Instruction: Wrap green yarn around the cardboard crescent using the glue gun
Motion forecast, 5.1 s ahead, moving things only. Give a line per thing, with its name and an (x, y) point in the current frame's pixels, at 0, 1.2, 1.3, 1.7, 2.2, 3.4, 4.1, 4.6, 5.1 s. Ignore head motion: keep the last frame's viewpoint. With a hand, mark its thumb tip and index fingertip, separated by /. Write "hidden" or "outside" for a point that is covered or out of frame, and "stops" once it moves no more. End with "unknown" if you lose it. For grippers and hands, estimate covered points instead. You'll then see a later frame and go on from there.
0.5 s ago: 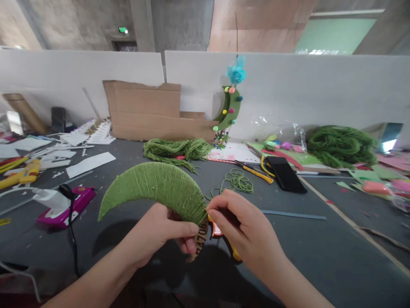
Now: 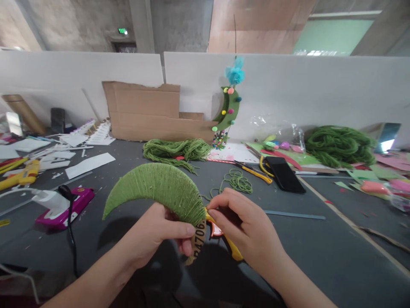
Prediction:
yarn-wrapped cardboard crescent: (161, 182) (164, 182) (165, 183) (160, 177) (159, 170) (126, 159) (158, 167) (163, 173) (167, 177)
yellow hot glue gun: (229, 242) (229, 242) (229, 242) (229, 242) (229, 242) (220, 218) (241, 218) (252, 221) (253, 226)
loose green yarn strand: (235, 181) (235, 182) (236, 182) (237, 183) (227, 191) (239, 184) stops
left hand: (197, 231)/(199, 232) (197, 232)/(199, 231) (198, 236)/(201, 233) (195, 221)/(193, 222) (185, 203)/(180, 201) (170, 184)/(167, 194) (177, 213)/(173, 214) (170, 217)/(170, 210) (173, 223)/(173, 215)
right hand: (211, 209)/(210, 215) (203, 209)/(205, 215) (202, 210)/(205, 215) (210, 204)/(209, 207) (232, 185)/(229, 187) (234, 235)/(228, 226) (243, 245)/(225, 230) (229, 230)/(230, 233) (228, 236)/(228, 237)

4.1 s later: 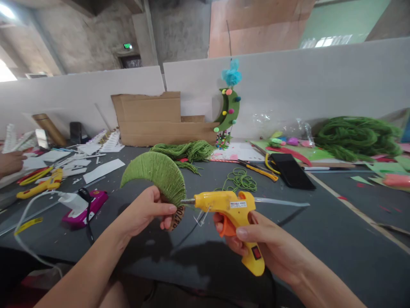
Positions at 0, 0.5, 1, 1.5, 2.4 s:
yarn-wrapped cardboard crescent: (160, 169) (164, 174) (167, 176) stops
yellow hot glue gun: (232, 210) (244, 213) (242, 216) stops
left hand: (178, 209)/(175, 210) (171, 212)/(171, 206) (173, 217)/(173, 211) (173, 217)/(174, 210) (172, 214)/(174, 207)
right hand: (234, 234)/(220, 223) (223, 222)/(226, 226) (221, 226)/(223, 228) (221, 226)/(218, 222) (220, 235)/(214, 224)

